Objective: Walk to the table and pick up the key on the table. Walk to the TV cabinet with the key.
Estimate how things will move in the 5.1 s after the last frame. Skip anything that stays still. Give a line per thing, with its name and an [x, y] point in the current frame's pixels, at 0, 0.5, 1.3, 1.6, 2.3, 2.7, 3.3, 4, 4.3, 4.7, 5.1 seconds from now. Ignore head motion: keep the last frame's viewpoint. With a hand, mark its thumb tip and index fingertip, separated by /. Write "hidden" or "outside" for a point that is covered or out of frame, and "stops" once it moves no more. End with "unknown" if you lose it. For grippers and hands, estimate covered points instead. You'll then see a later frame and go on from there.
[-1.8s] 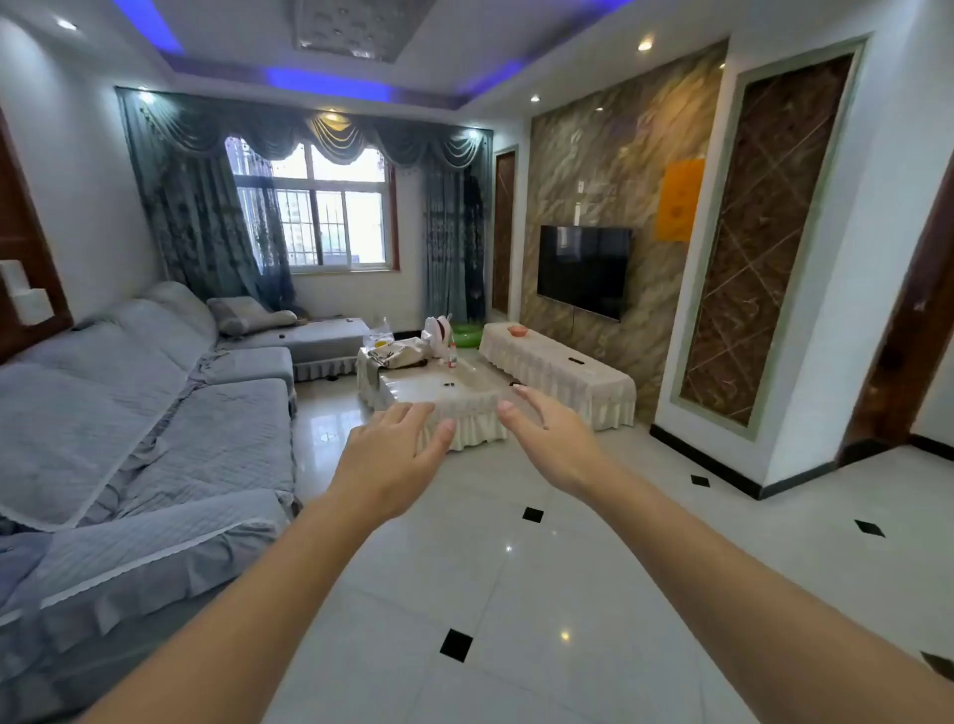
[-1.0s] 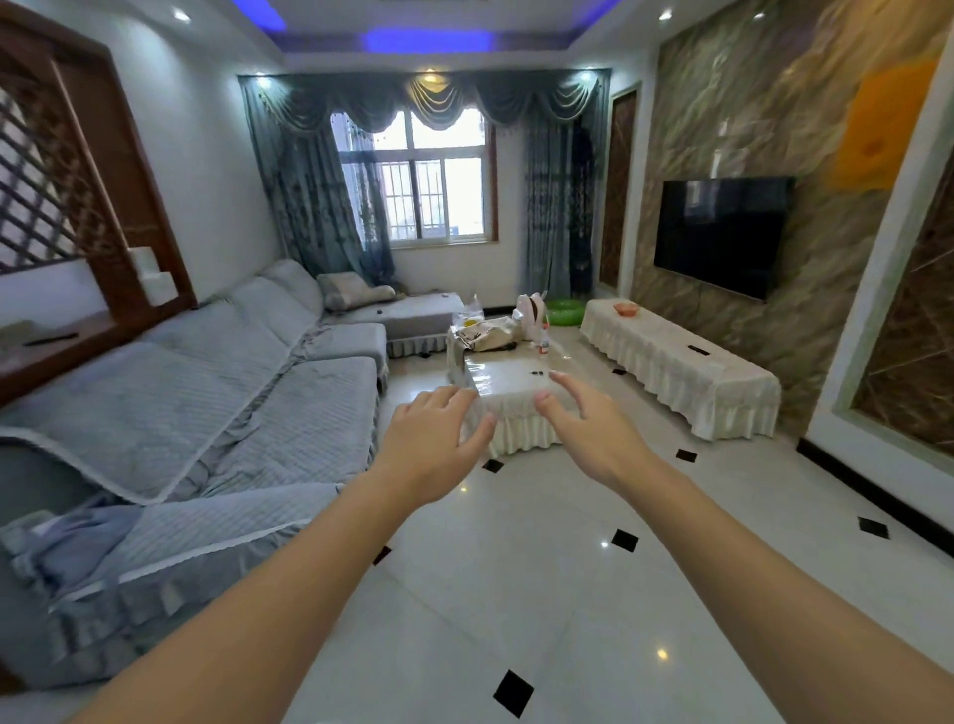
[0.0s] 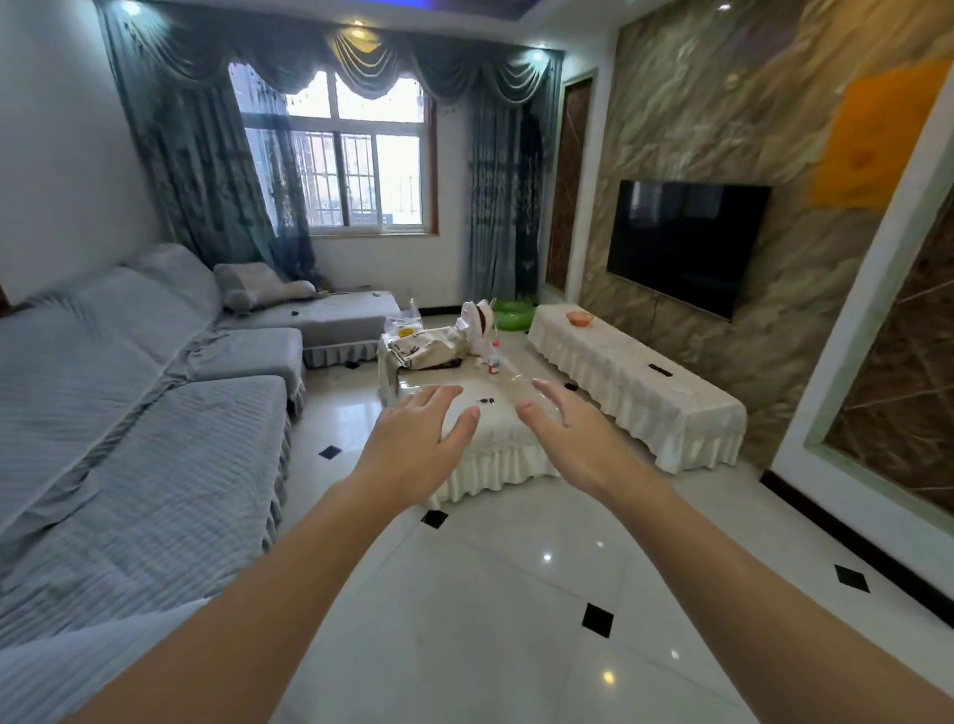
bunch of black-headed keys: [487, 400] [487, 400] [487, 400] [487, 400] [487, 400] [487, 400] [487, 400] [490, 401] [490, 386] [508, 326] [545, 256]
left hand: [472, 408]/[460, 386] [497, 326]/[484, 317] [503, 281]/[498, 276] [516, 284]/[512, 280] [505, 313]/[497, 314] [488, 330]/[484, 332] [486, 387]/[484, 384] [486, 396]/[485, 399] [493, 382]/[491, 383] [512, 321]/[512, 323] [546, 247]/[546, 249]
right hand: [522, 394]/[532, 371] [527, 304]/[533, 300] [522, 278]/[530, 280] [533, 276]/[538, 280] [518, 301]/[520, 307] [500, 318]/[504, 324] [499, 366]/[503, 372] [498, 380]/[500, 386] [501, 370]/[504, 375] [520, 313]/[523, 317] [561, 245]/[564, 246]

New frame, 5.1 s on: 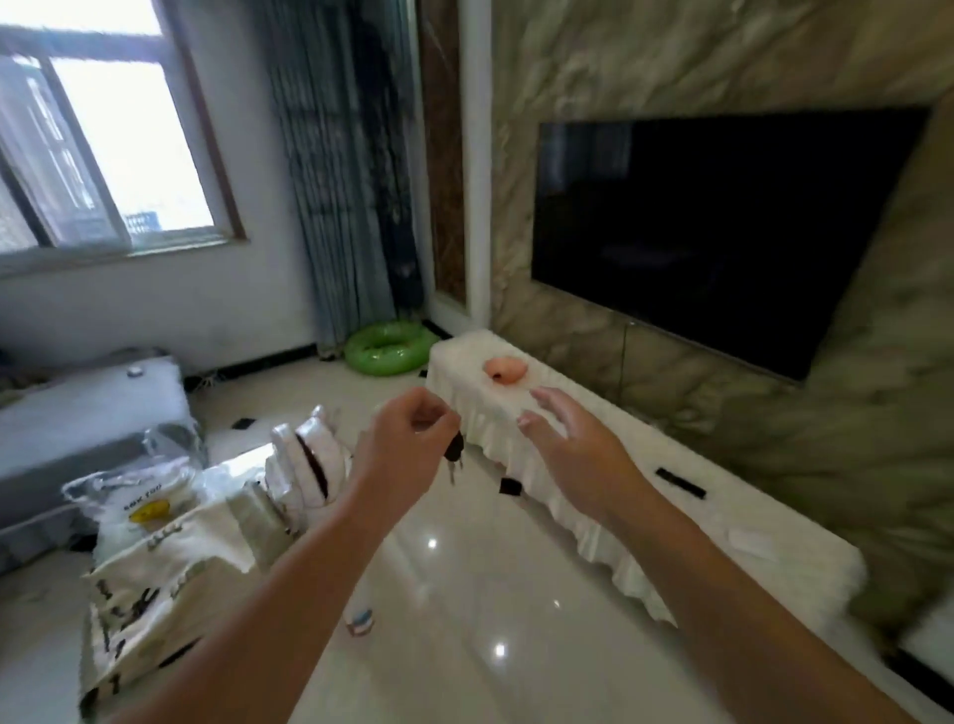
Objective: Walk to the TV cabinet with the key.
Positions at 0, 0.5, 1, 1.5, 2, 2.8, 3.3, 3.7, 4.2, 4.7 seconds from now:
bunch of black-headed keys: [453, 449] [810, 331] outside [557, 464] [541, 482] [742, 395] [610, 343] [548, 311] [508, 272] [465, 262]
left hand: [454, 413]/[454, 427] [850, 242]/[866, 257] outside [583, 404]/[572, 426] [549, 451]/[547, 457] [752, 365]/[751, 368] [612, 321]/[609, 323] [549, 289]/[546, 291] [508, 255]/[507, 258] [464, 250]/[462, 253]
right hand: [521, 407]/[525, 384] outside outside [740, 379]/[661, 364] [615, 442]/[612, 418] [848, 341]/[821, 336] [663, 301]/[651, 303] [587, 277]/[577, 276] [531, 243]/[518, 247] [482, 243]/[475, 246]

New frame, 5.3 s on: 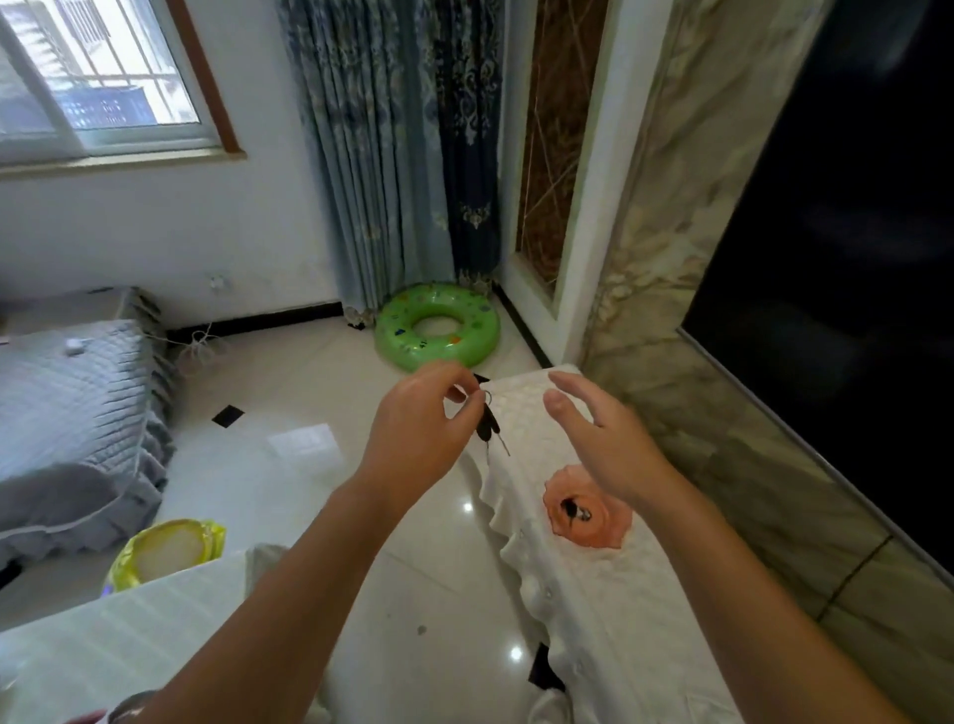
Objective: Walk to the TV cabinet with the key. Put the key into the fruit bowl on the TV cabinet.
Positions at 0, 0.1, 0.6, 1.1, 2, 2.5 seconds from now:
bunch of black-headed keys: [487, 424] [487, 387] [531, 312] [596, 336] [576, 491] [585, 511]
left hand: [478, 391]/[478, 393] [481, 366]/[481, 368] [529, 294]/[527, 297] [599, 325]/[595, 328] [578, 484]/[574, 486] [589, 500]/[584, 504]
right hand: [550, 387]/[548, 366] [543, 359]/[541, 345] [554, 283]/[550, 280] [625, 307]/[633, 311] [600, 481]/[606, 484] [602, 488]/[609, 493]

